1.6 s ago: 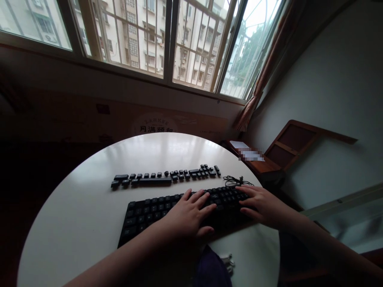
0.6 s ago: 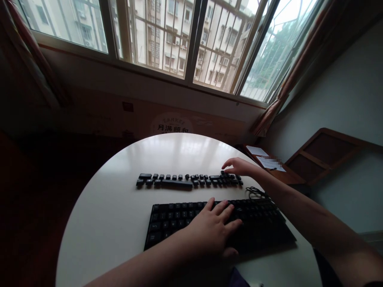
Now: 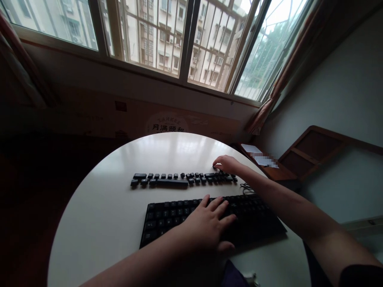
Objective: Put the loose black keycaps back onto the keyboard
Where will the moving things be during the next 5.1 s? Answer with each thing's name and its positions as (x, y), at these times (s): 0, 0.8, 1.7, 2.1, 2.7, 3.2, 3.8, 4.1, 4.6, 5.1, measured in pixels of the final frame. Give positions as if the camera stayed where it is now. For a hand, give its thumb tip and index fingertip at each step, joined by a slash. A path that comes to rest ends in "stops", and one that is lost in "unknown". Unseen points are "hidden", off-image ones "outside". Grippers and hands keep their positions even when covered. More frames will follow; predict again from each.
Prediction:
small black keycap: (217, 168) (261, 193) (265, 205) (265, 207) hidden hidden hidden hidden hidden hidden
small black keycap: (220, 169) (220, 169) (220, 169) (220, 169) (220, 169) (220, 169) (220, 169) (220, 169) (257, 184) (273, 204)
left hand: (237, 250)/(236, 216) (236, 248)/(235, 217) (233, 244)/(234, 216) (233, 243)/(234, 216) unknown
right hand: (215, 166)/(213, 167) (265, 197)/(259, 195) (271, 211)/(263, 210) (271, 213)/(261, 210) (270, 224)/(261, 209) (241, 171)/(236, 169) (220, 168)/(222, 168) (217, 167)/(219, 165) (259, 184)/(254, 182) (274, 208)/(270, 209)

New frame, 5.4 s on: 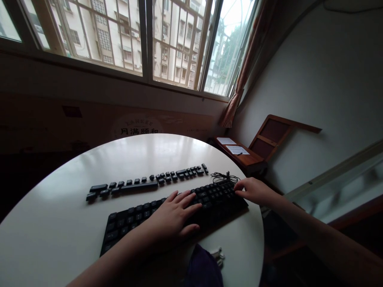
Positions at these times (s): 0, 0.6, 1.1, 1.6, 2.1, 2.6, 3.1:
right hand: (237, 192)/(234, 193) (236, 192)/(236, 193) (239, 195)/(235, 192) (239, 195)/(234, 194) (239, 194)/(234, 194) (239, 201)/(234, 195) (237, 200)/(241, 179)

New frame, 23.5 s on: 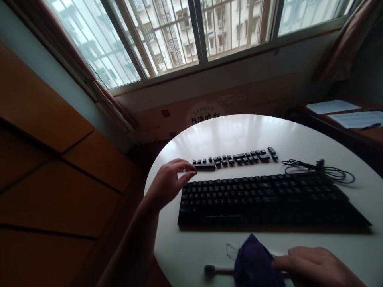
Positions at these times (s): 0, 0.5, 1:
small black keycap: (195, 171) (200, 208) (201, 208)
left hand: (194, 172)/(194, 171) (197, 210)/(200, 207) (200, 214)/(206, 206)

